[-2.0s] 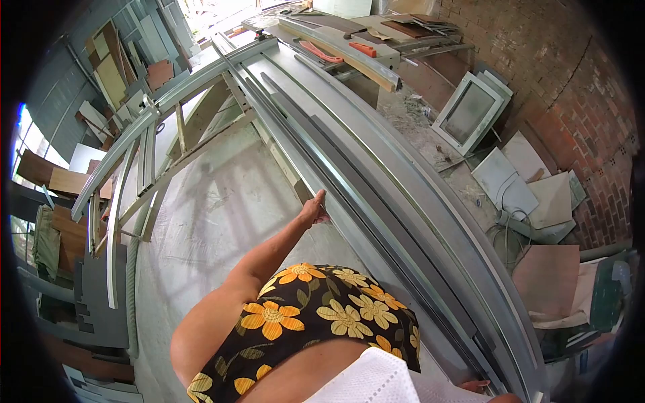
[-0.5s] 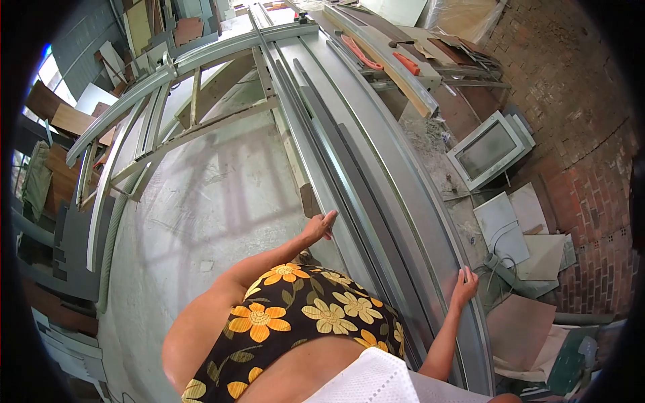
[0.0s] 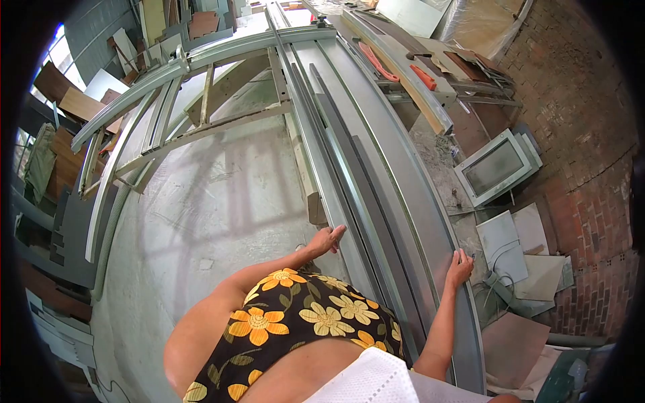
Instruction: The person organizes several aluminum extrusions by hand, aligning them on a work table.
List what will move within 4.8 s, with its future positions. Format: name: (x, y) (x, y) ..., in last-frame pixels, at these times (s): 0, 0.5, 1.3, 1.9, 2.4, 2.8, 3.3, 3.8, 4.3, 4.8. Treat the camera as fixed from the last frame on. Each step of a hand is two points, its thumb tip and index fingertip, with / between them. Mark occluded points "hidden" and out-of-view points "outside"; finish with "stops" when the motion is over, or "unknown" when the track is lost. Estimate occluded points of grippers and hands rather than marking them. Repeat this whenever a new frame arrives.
long thin dark gray strip: (421, 179) (420, 174) (418, 170) (425, 166) (431, 186) (428, 182) (421, 164) (415, 151) stops
aluminum sliding saw table with fence frame: (378, 191) (378, 183) (378, 180) (380, 180) (382, 199) (380, 198) (374, 178) (373, 163) stops
left hand: (343, 226)/(335, 244) (343, 225)/(336, 242) (342, 226)/(335, 242) (341, 221)/(334, 236) (338, 218)/(331, 233) (334, 214)/(328, 228) (310, 132)/(298, 138) (311, 127)/(298, 132) (301, 130)/(299, 132) (299, 125)/(299, 128)
right hand: (457, 253)/(462, 250) (453, 247)/(458, 244) (448, 243)/(453, 241) (448, 214)/(452, 211) (443, 213)/(448, 211) (441, 211)/(446, 209) (443, 217)/(448, 214) (443, 220)/(449, 218) (440, 213)/(446, 212) (436, 203)/(442, 201)

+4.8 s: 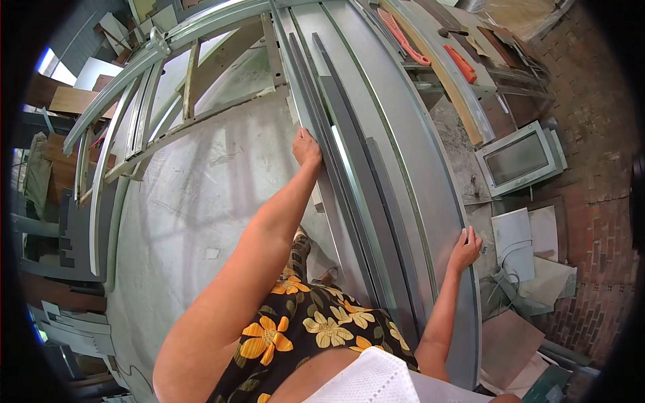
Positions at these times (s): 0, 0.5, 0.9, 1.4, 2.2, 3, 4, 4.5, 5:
long thin dark gray strip: (444, 159) (438, 142) (433, 130) (426, 116) (415, 93) (406, 75) (389, 53) (381, 43) (374, 34)
aluminum sliding saw table with fence frame: (393, 171) (387, 155) (383, 143) (375, 127) (367, 105) (359, 88) (348, 72) (343, 63) (342, 56)
left hand: (304, 128)/(304, 129) (301, 114)/(304, 120) (297, 103)/(300, 109) (293, 90)/(297, 98) (291, 72)/(295, 78) (289, 60)/(292, 67) (285, 47)/(287, 54) (283, 41)/(286, 47) (283, 38)/(285, 43)
right hand: (465, 231)/(471, 227) (457, 200)/(463, 197) (449, 178)/(456, 176) (440, 151)/(446, 150) (427, 119)/(434, 118) (415, 94)/(420, 93) (397, 69)/(403, 67) (389, 55)/(395, 54) (375, 40)/(382, 38)

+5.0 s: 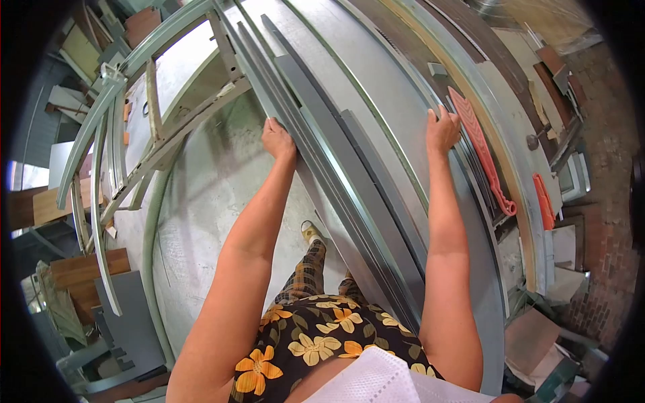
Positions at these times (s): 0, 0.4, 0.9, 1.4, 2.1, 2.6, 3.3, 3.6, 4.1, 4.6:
long thin dark gray strip: (429, 99) (438, 117) (431, 99) (406, 69) (412, 72) (441, 115) (431, 105) (430, 97) (418, 90) (395, 63)
aluminum sliding saw table with fence frame: (379, 143) (380, 143) (377, 139) (372, 133) (371, 138) (373, 154) (376, 145) (374, 142) (370, 140) (363, 127)
right hand: (432, 112)/(442, 108) (464, 169)/(472, 159) (447, 132)/(453, 124) (418, 86)/(422, 78) (404, 83)/(418, 71) (492, 235)/(501, 229) (485, 215)/(490, 207) (477, 193)/(482, 185) (453, 143)/(458, 135) (428, 103)/(430, 95)

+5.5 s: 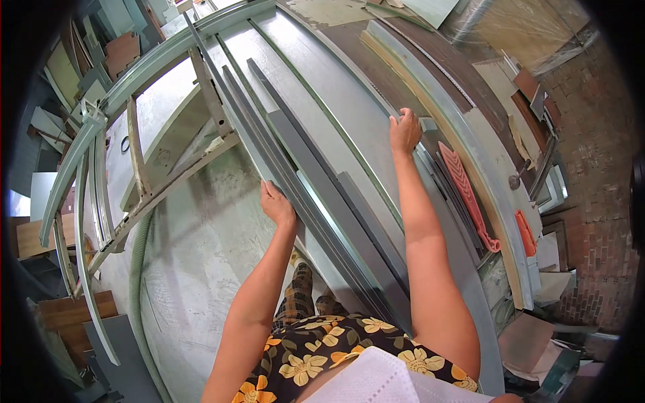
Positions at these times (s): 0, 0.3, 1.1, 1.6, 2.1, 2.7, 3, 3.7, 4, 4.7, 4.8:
long thin dark gray strip: (389, 111) (386, 107) (356, 76) (354, 73) (351, 70) (341, 61) (334, 51) (309, 34) (311, 31) outside outside
aluminum sliding saw table with fence frame: (371, 197) (370, 197) (364, 186) (365, 189) (368, 192) (347, 174) stops
left hand: (268, 182)/(265, 179) (269, 182)/(268, 179) (271, 187)/(270, 181) (271, 185)/(271, 181) (270, 183)/(269, 177) (242, 82)/(248, 79) (287, 51)/(289, 50) (315, 39)/(305, 29) (316, 39)/(304, 28) (330, 14)/(326, 16) (333, 13)/(327, 16)
right hand: (392, 119)/(403, 111) (391, 117)/(401, 111) (391, 115)/(399, 111) (391, 115)/(399, 112) (388, 110)/(396, 108) (374, 101)/(378, 97) (372, 94)/(375, 91) (342, 75)/(345, 70) (342, 73)/(348, 66) (381, 53)/(391, 59) (389, 59)/(399, 64)

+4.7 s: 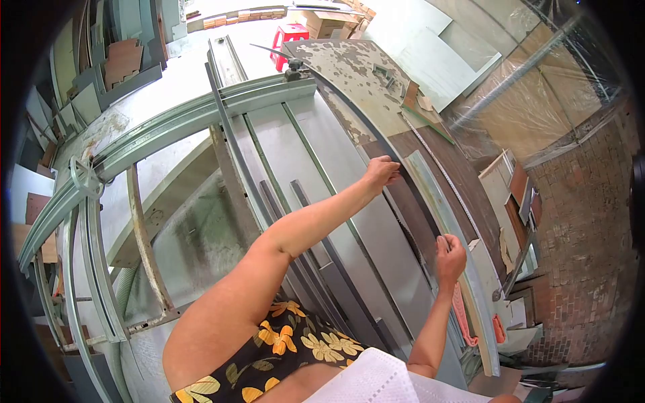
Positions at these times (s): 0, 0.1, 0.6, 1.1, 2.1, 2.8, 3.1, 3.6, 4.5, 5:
long thin dark gray strip: (377, 135) (385, 141) (404, 189) (296, 288) (136, 356) (118, 338) (108, 342) (96, 362) (92, 361) (102, 358)
left hand: (399, 165)/(395, 167) (407, 174)/(402, 178) (420, 273)/(421, 262) (342, 363)/(328, 340) (185, 362)/(176, 357) (147, 354)/(136, 343) (130, 356)/(119, 346) (121, 379)/(119, 374) (128, 382)/(114, 381) (140, 386)/(124, 387)
right hand: (441, 238)/(445, 239) (448, 251)/(452, 252) (434, 343)/(434, 340) (387, 394)/(386, 390) outside (265, 400)/(267, 395) (264, 399)/(267, 395) outside/(280, 402) (289, 402)/(293, 398) outside

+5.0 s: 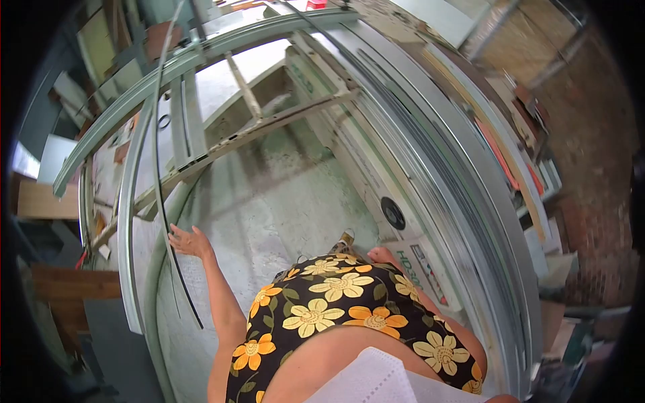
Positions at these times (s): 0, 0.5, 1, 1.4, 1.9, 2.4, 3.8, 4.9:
aluminum sliding saw table with fence frame: (464, 161) (464, 161) (464, 161) (456, 173) (455, 160) (465, 164) (480, 198) (500, 257)
left hand: (193, 228)/(172, 225) (255, 222)/(239, 210) (343, 214)/(335, 200) (388, 220)/(381, 206) (388, 229)/(381, 217) (382, 238)/(375, 228) (393, 268)/(389, 259) (485, 272)/(494, 264)
right hand: (367, 254)/(372, 257) (412, 242)/(412, 240) (499, 241)/(501, 237) (502, 246)/(504, 242) (501, 246)/(501, 242) (500, 254)/(506, 245) (496, 258)/(505, 247) (520, 299)/(524, 293)

